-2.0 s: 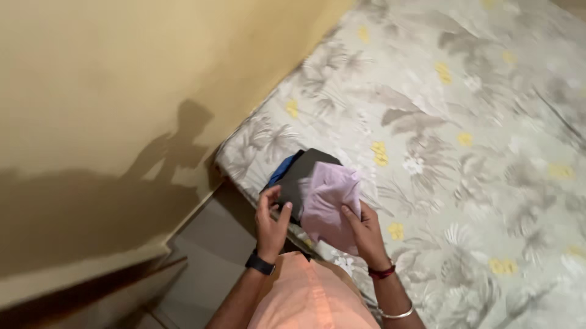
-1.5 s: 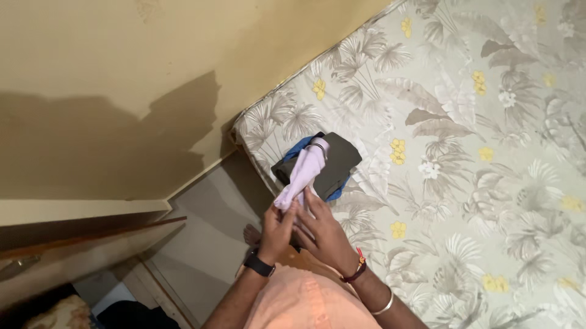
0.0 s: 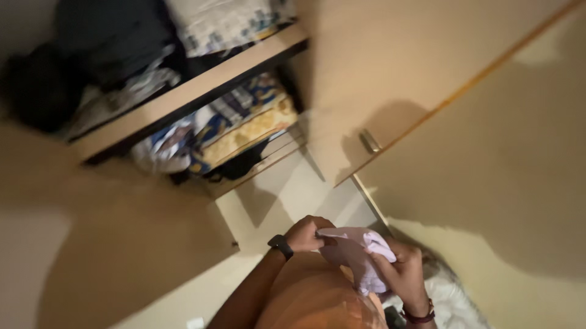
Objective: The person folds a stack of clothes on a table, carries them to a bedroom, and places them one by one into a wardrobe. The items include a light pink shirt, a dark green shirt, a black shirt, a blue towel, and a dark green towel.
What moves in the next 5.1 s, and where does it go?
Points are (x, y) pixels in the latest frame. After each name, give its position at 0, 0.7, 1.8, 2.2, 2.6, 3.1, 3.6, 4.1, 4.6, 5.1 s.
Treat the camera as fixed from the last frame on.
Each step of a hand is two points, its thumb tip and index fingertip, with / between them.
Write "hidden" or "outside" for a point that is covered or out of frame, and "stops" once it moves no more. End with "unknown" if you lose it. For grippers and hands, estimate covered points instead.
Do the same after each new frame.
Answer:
light pink shirt: (357, 256) (337, 252) (225, 179) (213, 169) (179, 132) (166, 86) (155, 78) (81, 48) (36, 55) (21, 66)
left hand: (334, 243)/(335, 232) (301, 255)/(294, 244) (184, 201)/(188, 190) (199, 206)/(199, 191) (162, 167)/(167, 155) (149, 124)/(149, 117) (148, 129)/(137, 125) (105, 105)/(97, 104) (71, 106)/(57, 113) (65, 103)/(44, 123)
right hand: (371, 251)/(372, 247) (362, 223)/(355, 225) (256, 149)/(253, 137) (223, 123)/(218, 116) (194, 80)/(190, 75) (178, 29)/(174, 21) (158, 25)/(157, 13) outside outside outside

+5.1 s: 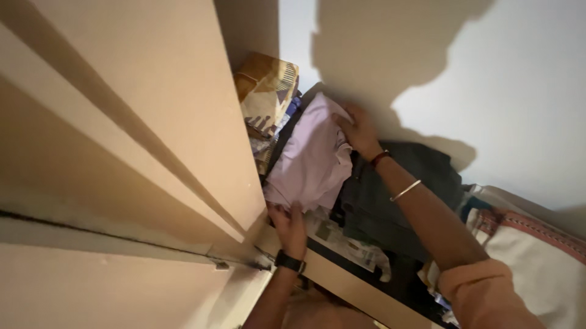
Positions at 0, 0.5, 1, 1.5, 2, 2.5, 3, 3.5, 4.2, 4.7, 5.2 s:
left hand: (298, 203)/(271, 190) (314, 220)/(297, 202) (322, 195)/(307, 165) (314, 181)/(307, 162) (325, 186)/(303, 159) (327, 186)/(301, 158) (330, 187)/(302, 159) (330, 191)/(300, 161) (323, 212)/(315, 195) (408, 299)/(407, 291) outside
right hand: (335, 115)/(336, 108) (342, 134)/(333, 123) (310, 165)/(307, 144) (311, 169)/(304, 146) (309, 169)/(303, 148) (305, 162)/(300, 142) (305, 157)/(303, 137) (310, 155)/(311, 137) (371, 230)/(365, 227) (431, 288)/(433, 284) outside

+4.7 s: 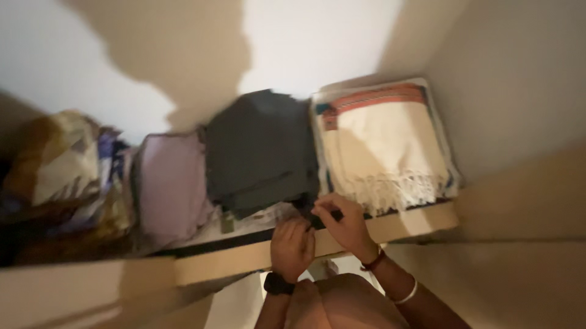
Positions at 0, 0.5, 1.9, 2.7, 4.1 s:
left hand: (310, 229)/(306, 223) (367, 254)/(367, 252) outside outside outside
right hand: (318, 207)/(318, 203) (396, 263)/(398, 260) outside outside outside

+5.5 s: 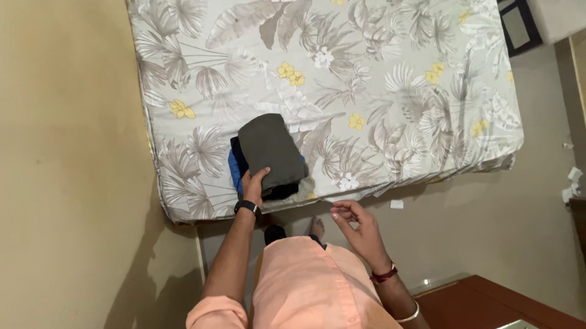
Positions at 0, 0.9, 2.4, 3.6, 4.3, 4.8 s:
dark olive green shirt: (271, 152) (315, 168) (322, 162) (322, 212) (272, 249) (258, 299)
left hand: (267, 168)/(262, 164) (298, 217)/(280, 165) (291, 211)/(293, 189) (308, 238)/(313, 217) (269, 294)/(268, 266) outside/(254, 321)
right hand: (336, 217)/(336, 205) (324, 189)/(315, 183) (395, 146)/(379, 132) (382, 234)/(372, 221) (344, 211)/(314, 208) (303, 256)/(281, 252)

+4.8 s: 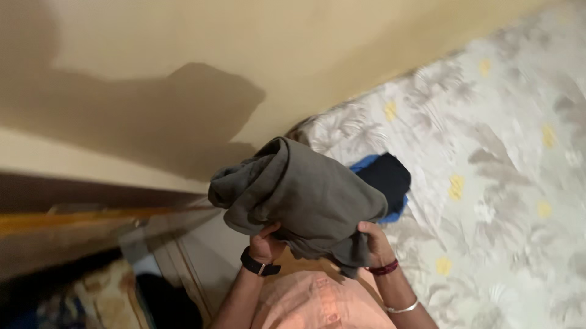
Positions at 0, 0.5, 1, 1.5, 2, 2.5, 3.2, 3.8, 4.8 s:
dark olive green shirt: (298, 203) (282, 191) (241, 238) (220, 316) (182, 326) outside outside outside outside
left hand: (277, 221)/(281, 204) (228, 246)/(233, 218) (183, 289)/(185, 246) (186, 322)/(166, 301) outside outside outside outside outside
right hand: (360, 226)/(345, 210) (330, 174)/(320, 176) (287, 235)/(270, 225) (282, 308)/(236, 319) (157, 327)/(145, 315) outside outside outside outside

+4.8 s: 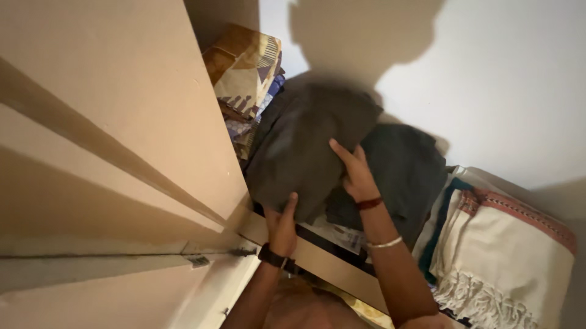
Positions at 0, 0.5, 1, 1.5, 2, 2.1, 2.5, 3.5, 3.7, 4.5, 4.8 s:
dark olive green shirt: (307, 146) (292, 148) (298, 144) (294, 147) (294, 147) (294, 147) (294, 147) (294, 147) (294, 147) (294, 147) hidden
left hand: (294, 195)/(274, 178) (302, 220)/(277, 199) (313, 170)/(300, 148) (320, 168)/(296, 132) (318, 172)/(288, 135) (315, 174)/(289, 138) (316, 170)/(294, 138) (323, 194)/(318, 187) (346, 223)/(347, 218) (423, 301)/(433, 297) outside
right hand: (334, 146)/(332, 130) (310, 149)/(339, 121) (310, 150)/(343, 122) (282, 146)/(281, 133) (283, 138)/(281, 123) (287, 133)/(285, 118) (297, 123)/(301, 107) (354, 208)/(356, 203) (370, 219)/(371, 215) (442, 326)/(443, 321) outside

